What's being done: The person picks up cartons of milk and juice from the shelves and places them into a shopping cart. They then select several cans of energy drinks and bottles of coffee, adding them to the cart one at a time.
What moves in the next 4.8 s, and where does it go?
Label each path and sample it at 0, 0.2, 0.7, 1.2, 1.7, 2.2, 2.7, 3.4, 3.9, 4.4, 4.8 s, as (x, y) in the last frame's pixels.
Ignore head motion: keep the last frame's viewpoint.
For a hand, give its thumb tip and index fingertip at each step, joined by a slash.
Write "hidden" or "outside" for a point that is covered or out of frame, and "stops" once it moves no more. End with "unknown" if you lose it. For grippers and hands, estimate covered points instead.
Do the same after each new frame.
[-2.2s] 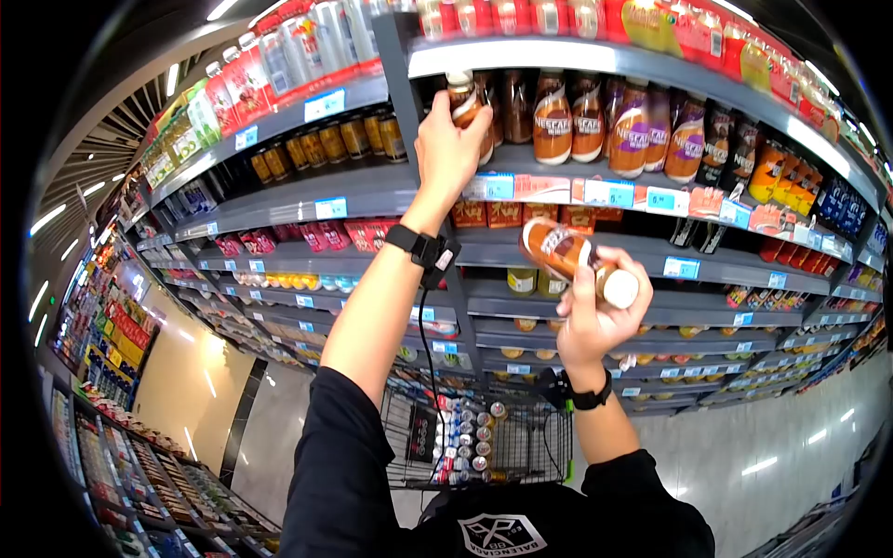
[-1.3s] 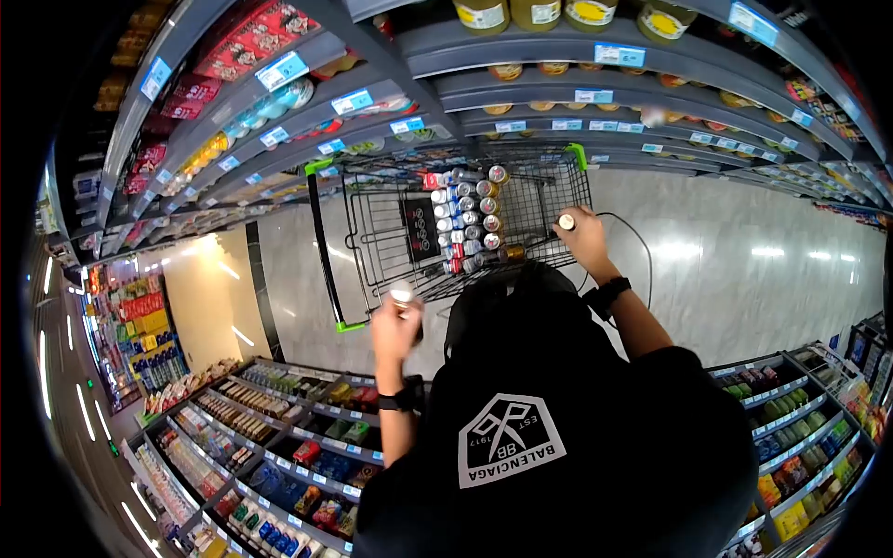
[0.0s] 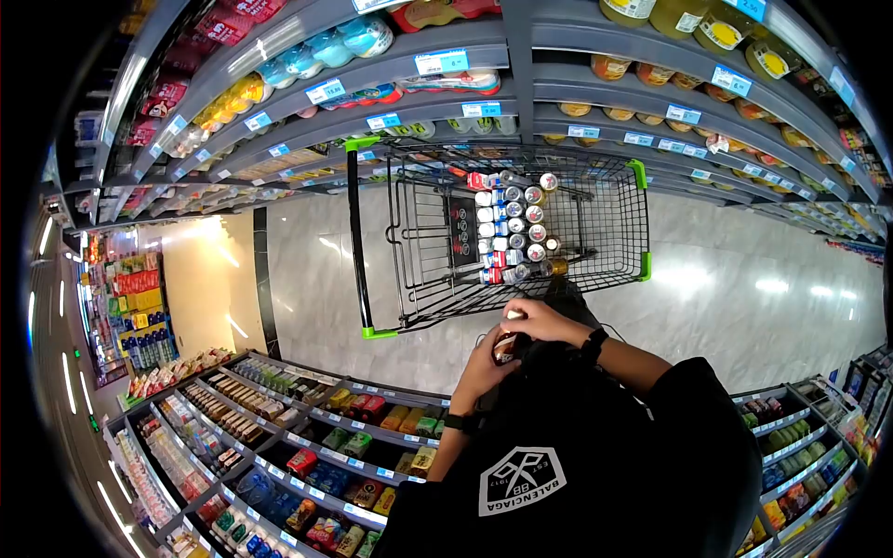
brown Nescafe coffee bottle: (508, 339) (534, 281) (561, 238) (551, 219) stops
brown Nescafe coffee bottle: hidden hidden hidden hidden hidden hidden hidden (780, 220) (590, 241) (557, 205) (552, 201)
brown Nescafe coffee bottle: hidden hidden hidden hidden hidden hidden hidden (660, 219) (496, 362) (530, 380) (533, 345)
left hand: (520, 359)/(508, 322) (507, 347)/(496, 322) (501, 385)/(493, 380) (506, 371)/(498, 364) (513, 309)/(508, 291) unknown
right hand: (505, 323)/(505, 315) (525, 282)/(532, 268) (560, 229)/(563, 221) (567, 244)/(570, 231) (723, 87)/(724, 72) unknown

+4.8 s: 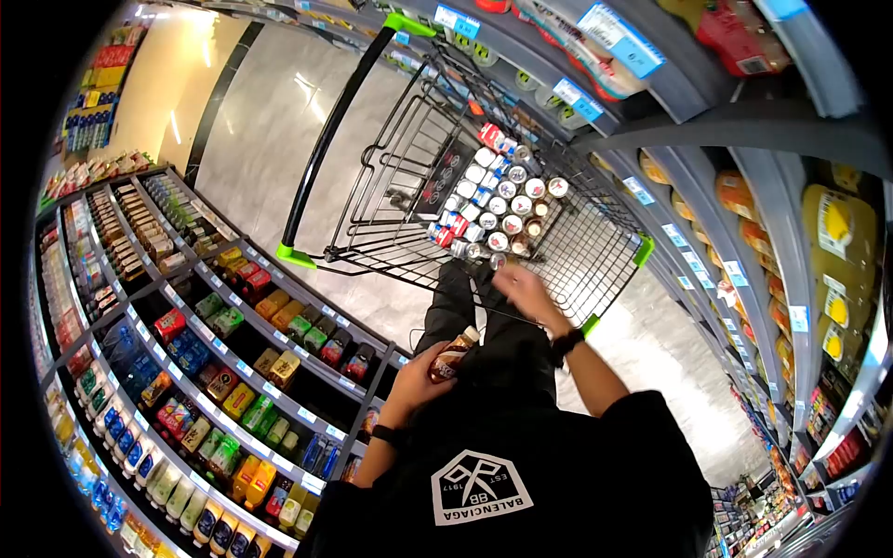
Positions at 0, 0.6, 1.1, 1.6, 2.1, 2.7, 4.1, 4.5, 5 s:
brown Nescafe coffee bottle: (452, 357) (568, 240) (574, 203) stops
purple-label Nescafe coffee bottle: hidden hidden hidden hidden hidden hidden hidden (731, 411) (558, 301)
purple-label Nescafe coffee bottle: hidden hidden hidden hidden hidden hidden hidden (639, 417) (425, 403)
left hand: (454, 379)/(446, 340) (452, 345)/(448, 323) (445, 353)/(439, 336) (410, 317)/(408, 285) (415, 290)/(417, 265) unknown
right hand: (497, 277)/(497, 273) (560, 231)/(575, 231) (563, 234)/(574, 223) (561, 362)/(565, 355) (617, 386)/(625, 374) unknown

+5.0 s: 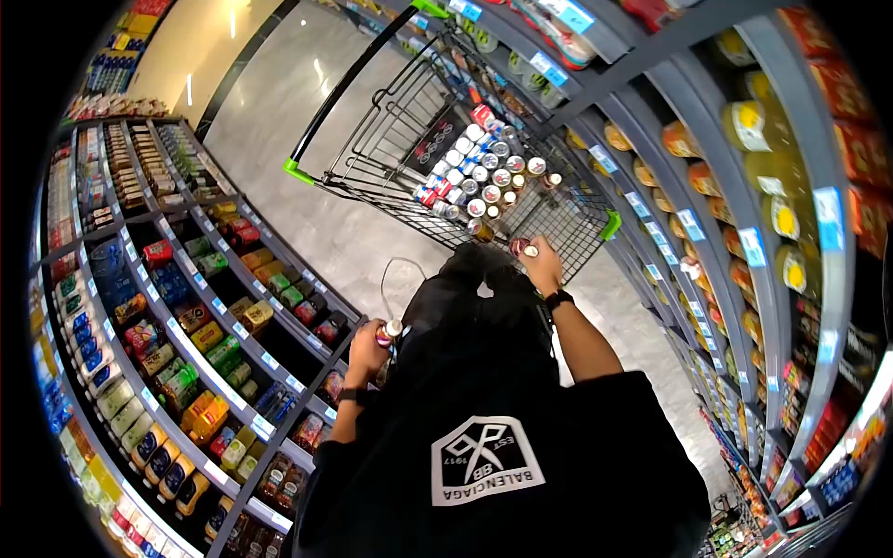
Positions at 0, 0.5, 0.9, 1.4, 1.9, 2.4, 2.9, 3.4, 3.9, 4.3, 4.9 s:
purple-label Nescafe coffee bottle: (523, 248) (495, 244) stops
purple-label Nescafe coffee bottle: (386, 335) (378, 329) (446, 286) (520, 231) (503, 235) hidden hidden hidden hidden hidden hidden
purple-label Nescafe coffee bottle: hidden hidden hidden hidden hidden hidden hidden hidden (714, 460) (600, 387) (518, 357)
left hand: (388, 338)/(386, 324) (388, 342)/(381, 313) (437, 300)/(443, 266) (420, 300)/(418, 281) (423, 306)/(420, 289) (580, 284)/(592, 263) (742, 421)/(762, 410) (712, 422)/(728, 415) (714, 435)/(744, 406) (609, 396)/(613, 377) (498, 362)/(510, 341)
right hand: (521, 250)/(532, 241) (489, 246)/(493, 241) (451, 262)/(451, 263) (510, 216)/(519, 219) (510, 239)/(510, 235) (713, 289)/(719, 281) unknown

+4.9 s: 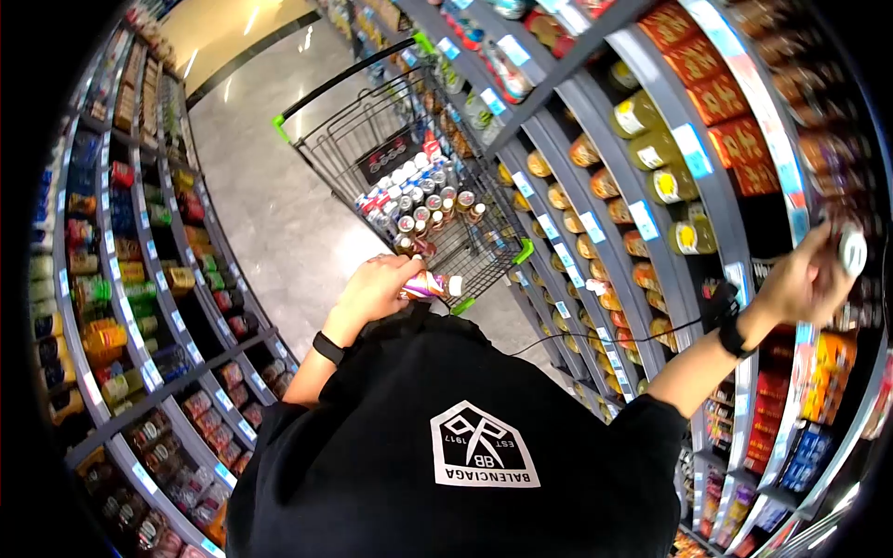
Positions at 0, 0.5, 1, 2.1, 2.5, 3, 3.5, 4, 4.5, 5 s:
purple-label Nescafe coffee bottle: (426, 286) (372, 272) (339, 264) (445, 225) (452, 258) (442, 237) stops
black Nescafe coffee bottle: (837, 254) (470, 234) (457, 221) stops
black Nescafe coffee bottle: (852, 319) (852, 319) (852, 319) (852, 319) (852, 319) (852, 319) (852, 319) (852, 319) (856, 315) (785, 390)
left hand: (406, 294)/(420, 268) (355, 286)/(362, 257) (330, 280)/(334, 262) (341, 275)/(341, 265) (345, 311)/(344, 301) (353, 334)/(349, 322) (451, 348)/(456, 333) (724, 377)/(746, 364) (839, 340)/(852, 295) (773, 410)/(811, 395)
right hand: (823, 217)/(830, 236) (467, 228)/(481, 220) (452, 216)/(464, 212) (459, 225)/(458, 235) (464, 262)/(463, 270) (450, 260)/(453, 256) (518, 376)/(518, 375) (560, 385)/(561, 382) (556, 400)/(558, 398) (558, 408)/(562, 405)

